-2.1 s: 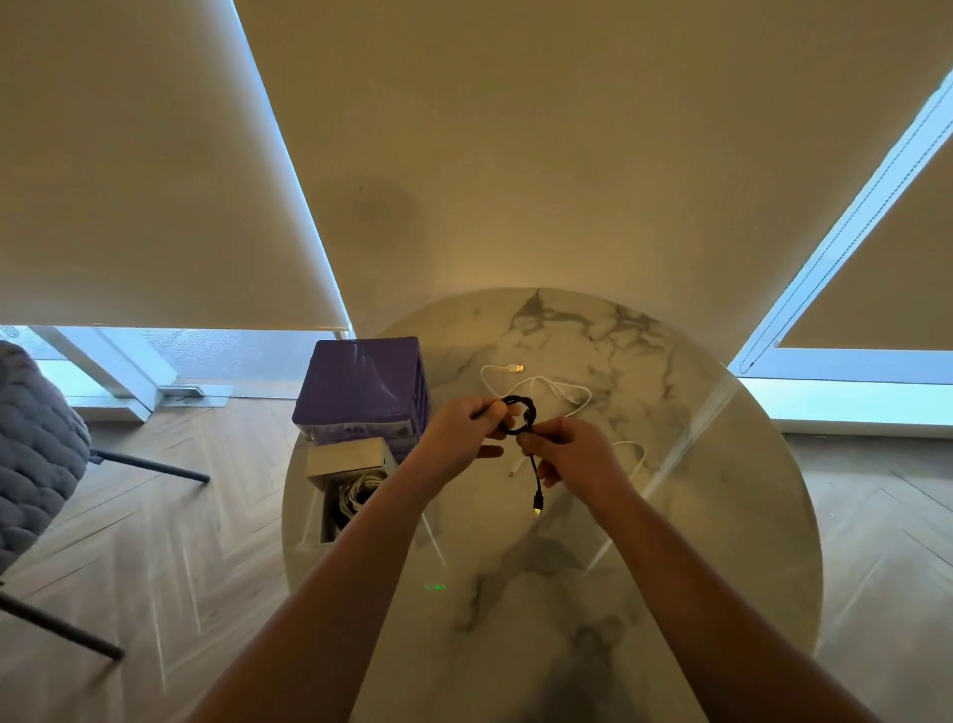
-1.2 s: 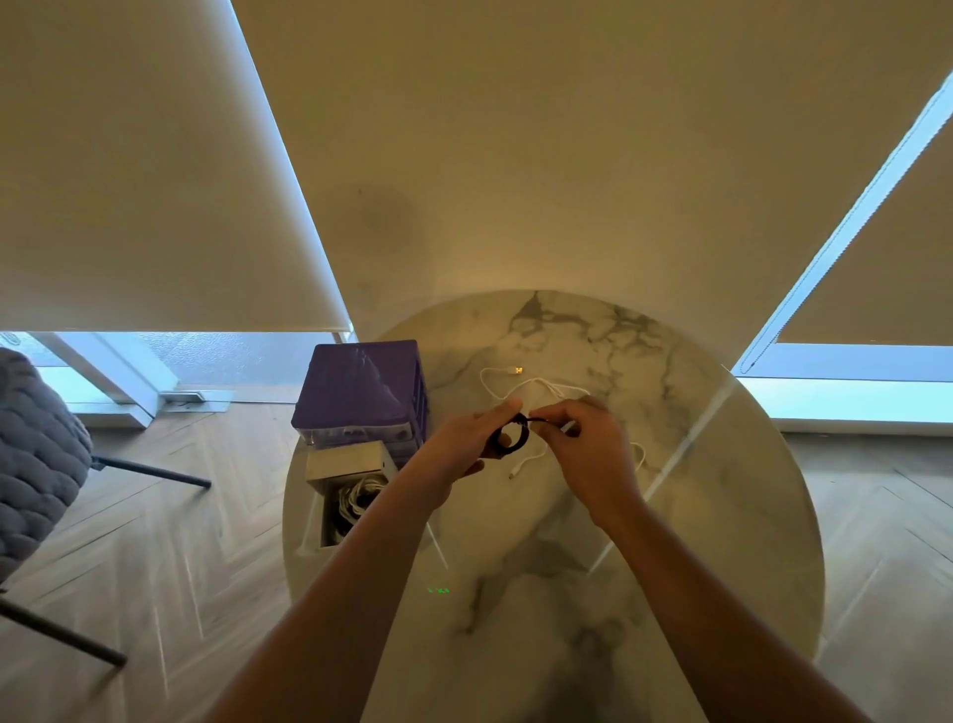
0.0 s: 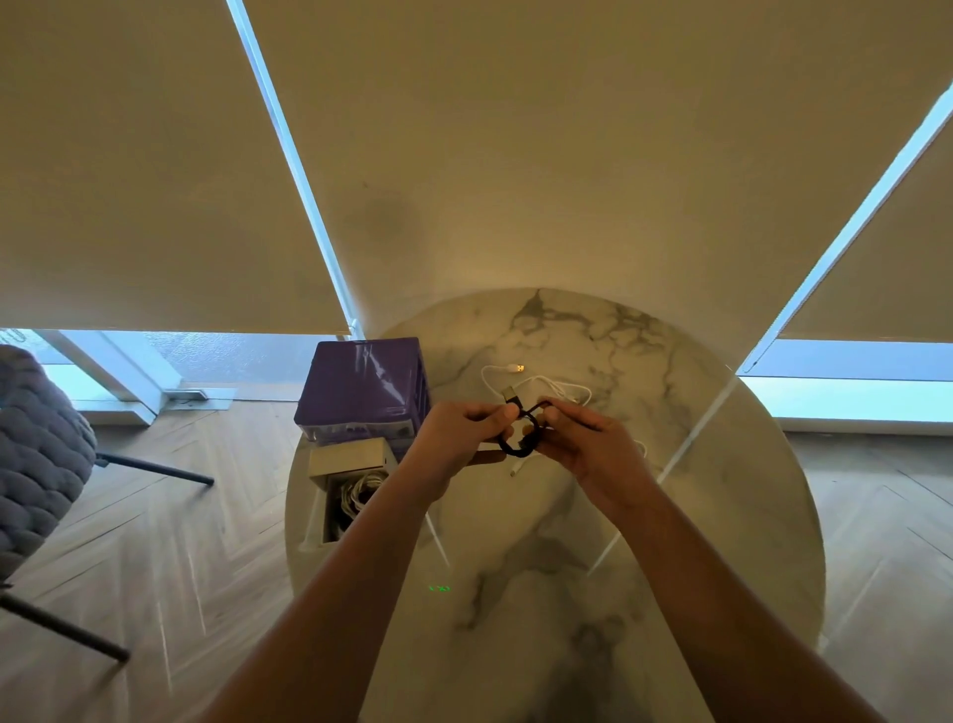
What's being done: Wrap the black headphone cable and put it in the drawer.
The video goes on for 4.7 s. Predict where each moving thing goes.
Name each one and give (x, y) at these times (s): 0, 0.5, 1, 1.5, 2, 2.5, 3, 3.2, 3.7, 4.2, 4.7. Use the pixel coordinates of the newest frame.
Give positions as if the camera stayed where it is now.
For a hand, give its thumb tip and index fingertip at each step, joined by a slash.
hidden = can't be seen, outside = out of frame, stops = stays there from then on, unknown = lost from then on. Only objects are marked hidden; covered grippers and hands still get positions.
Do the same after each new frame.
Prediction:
black cable: (520, 432) (514, 424) (517, 418) (512, 418) (511, 415) (511, 415) (505, 442) (488, 449) (412, 490) (352, 515) (338, 516)
left hand: (513, 406)/(518, 409) (503, 397)/(510, 396) (502, 398)/(505, 398) (496, 400)/(509, 404) (497, 408)/(503, 410) (492, 404)/(493, 404) (489, 432)/(494, 438) (472, 438)/(476, 445) (394, 483)/(397, 488) (322, 520)/(327, 506) (328, 532)/(319, 511)
right hand: (548, 415)/(536, 403) (525, 411)/(509, 416) (507, 442)/(501, 438) (519, 442)/(514, 433) (521, 438)/(512, 417) (513, 427)/(506, 406) (511, 446)/(514, 424) (493, 456)/(496, 439) (419, 492)/(426, 479) (366, 511)/(370, 497) (354, 508)/(359, 495)

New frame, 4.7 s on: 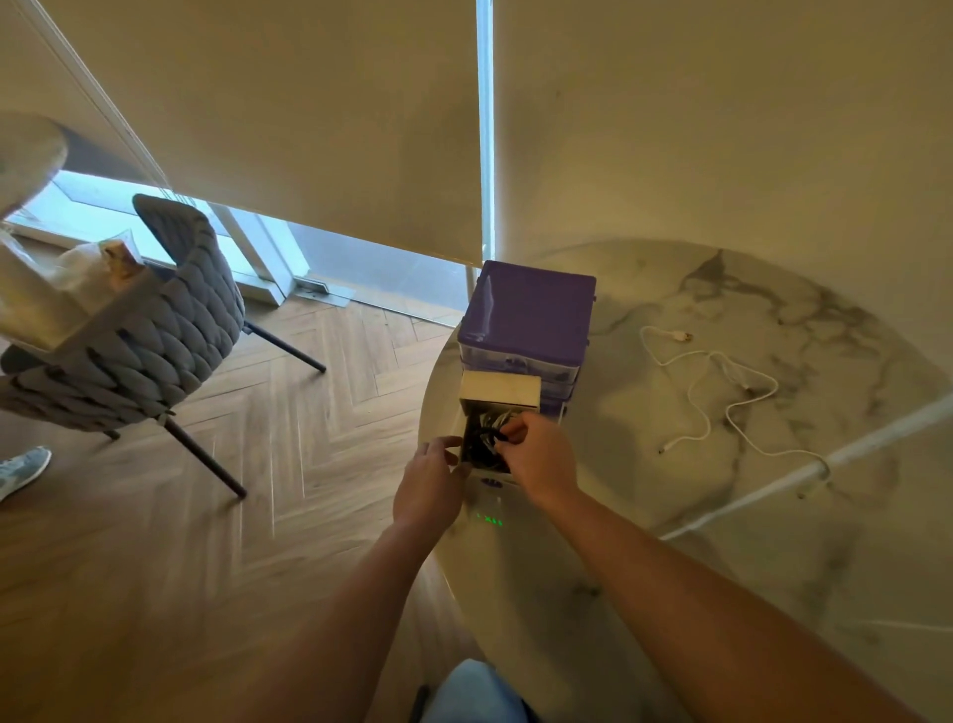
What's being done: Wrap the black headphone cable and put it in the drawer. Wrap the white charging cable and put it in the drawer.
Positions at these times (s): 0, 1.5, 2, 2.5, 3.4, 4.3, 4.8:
white USB charging cable: (698, 364) (698, 364) (698, 364) (698, 364) (682, 461) (727, 419) (712, 407)
left hand: (467, 456)/(459, 433) (467, 452)/(458, 432) (603, 453)/(597, 451) (646, 440)/(647, 438) (700, 457)/(685, 450) (690, 424)/(673, 439) (662, 381)/(666, 422)
right hand: (497, 441)/(503, 430) (494, 445)/(496, 442) (652, 444)/(650, 447) (703, 448)/(687, 422) (677, 536)/(665, 537) (814, 442)/(781, 445) (822, 472)/(798, 465)

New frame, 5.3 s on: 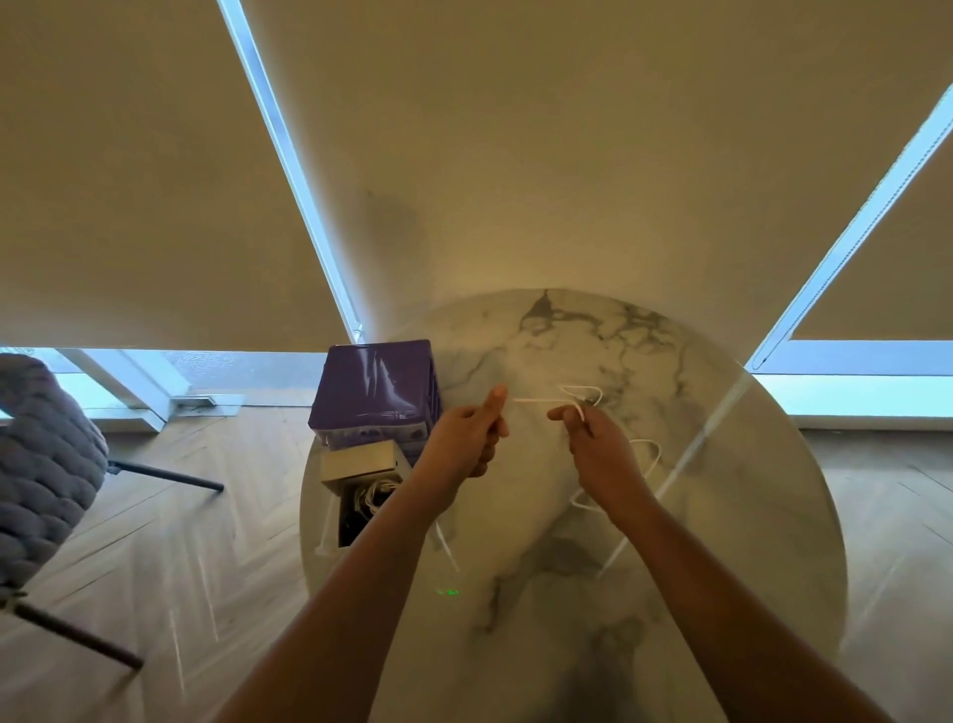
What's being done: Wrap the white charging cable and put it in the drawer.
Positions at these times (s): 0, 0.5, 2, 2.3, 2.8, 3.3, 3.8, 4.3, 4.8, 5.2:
white USB charging cable: (543, 401) (534, 400) (531, 379) (515, 389) (491, 399) (506, 420) (520, 425) (515, 412) stops
left hand: (504, 385)/(507, 434) (498, 375)/(523, 374) (505, 380)/(525, 400) (486, 380)/(499, 394) (470, 365)/(502, 352) (508, 404)/(524, 395) (519, 399)/(534, 438) (499, 384)/(525, 412) (497, 378)/(514, 410) (501, 380)/(524, 408)
right hand: (571, 408)/(551, 413) (547, 425)/(546, 418) (576, 390)/(552, 377) (567, 416)/(548, 412) (513, 435)/(516, 449) (528, 443)/(527, 454) (540, 409)/(526, 406) (535, 412)/(514, 394) (530, 407)/(522, 425) (536, 402)/(529, 421)

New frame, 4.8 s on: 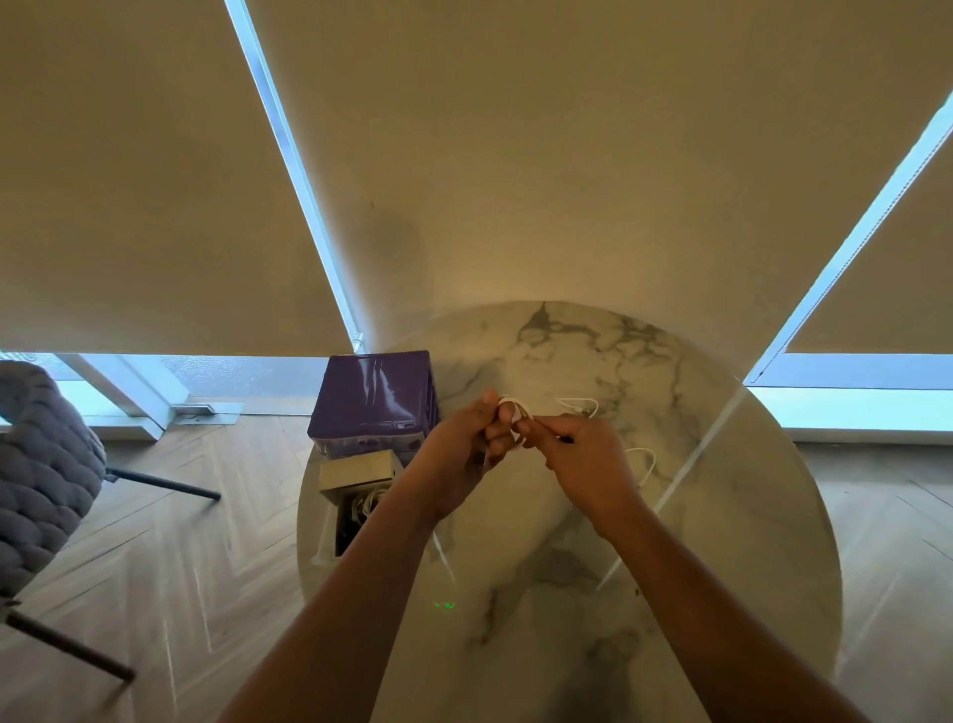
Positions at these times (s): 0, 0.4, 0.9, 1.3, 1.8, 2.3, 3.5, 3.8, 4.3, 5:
white USB charging cable: (511, 417) (514, 418) (519, 417) (520, 414) (518, 418) (520, 416) (497, 400) (507, 406) (524, 409) (531, 405)
left hand: (494, 389)/(510, 421) (498, 391)/(520, 418) (515, 422)/(517, 392) (518, 411)/(518, 389) (520, 419)/(524, 415) (517, 416)/(519, 429) (484, 396)/(494, 399) (493, 400)/(503, 403) (509, 403)/(515, 401) (511, 399)/(514, 396)
right hand: (526, 417)/(518, 436) (531, 413)/(525, 432) (531, 418)/(521, 435) (532, 421)/(522, 431) (533, 418)/(525, 437) (536, 415)/(530, 433) (556, 478)/(538, 488) (550, 444)/(538, 437) (540, 407)/(532, 405) (519, 422)/(508, 402)

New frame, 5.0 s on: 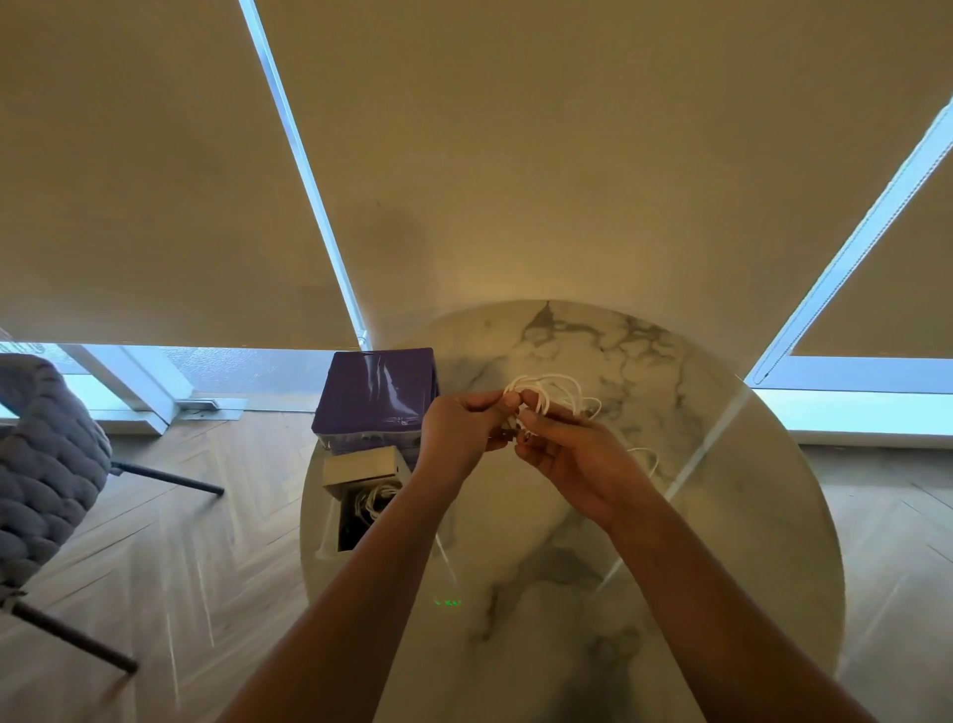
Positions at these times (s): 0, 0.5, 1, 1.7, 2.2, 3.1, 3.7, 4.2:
white USB charging cable: (533, 402) (495, 377) (478, 367) (510, 393) (510, 397) (507, 397) (500, 425) (477, 404)
left hand: (514, 396)/(517, 394) (479, 374)/(483, 370) (465, 354)/(467, 352) (498, 388)/(496, 379) (499, 390)/(516, 399) (488, 386)/(504, 399) (503, 402)/(506, 398) (466, 379)/(471, 377)
right hand: (521, 419)/(510, 399) (528, 505)/(535, 492) (570, 512)/(573, 509) (509, 412)/(504, 415) (524, 401)/(517, 407) (530, 388)/(527, 401) (518, 416)/(512, 416) (547, 474)/(540, 478)

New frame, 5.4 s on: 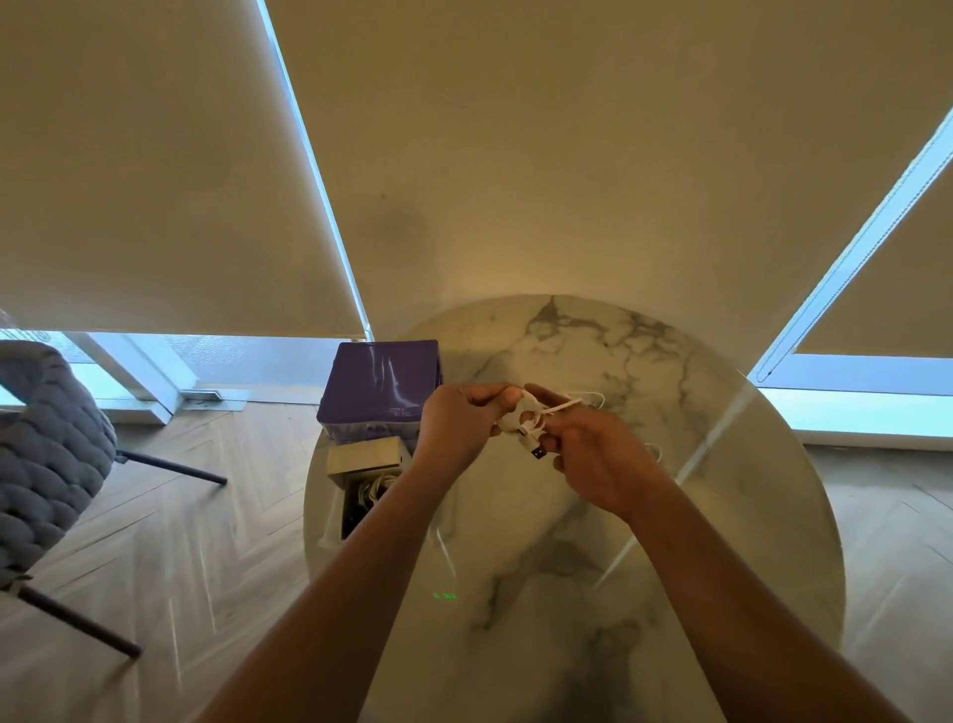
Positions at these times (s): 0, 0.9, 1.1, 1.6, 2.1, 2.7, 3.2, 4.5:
white USB charging cable: (526, 417) (509, 386) (506, 383) (521, 398) (521, 398) (517, 413) (513, 412) (520, 422)
left hand: (513, 391)/(518, 385) (485, 360)/(491, 368) (482, 361)/(490, 367) (500, 380)/(504, 377) (496, 376)/(508, 377) (523, 383)/(528, 407) (526, 377)/(522, 398) (517, 387)/(527, 405)
right hand: (540, 421)/(517, 396) (551, 492)/(544, 476) (574, 489)/(558, 480) (535, 433)/(525, 423) (528, 426)/(528, 422) (530, 408)/(543, 416) (539, 400)/(540, 402) (553, 409)/(536, 402)

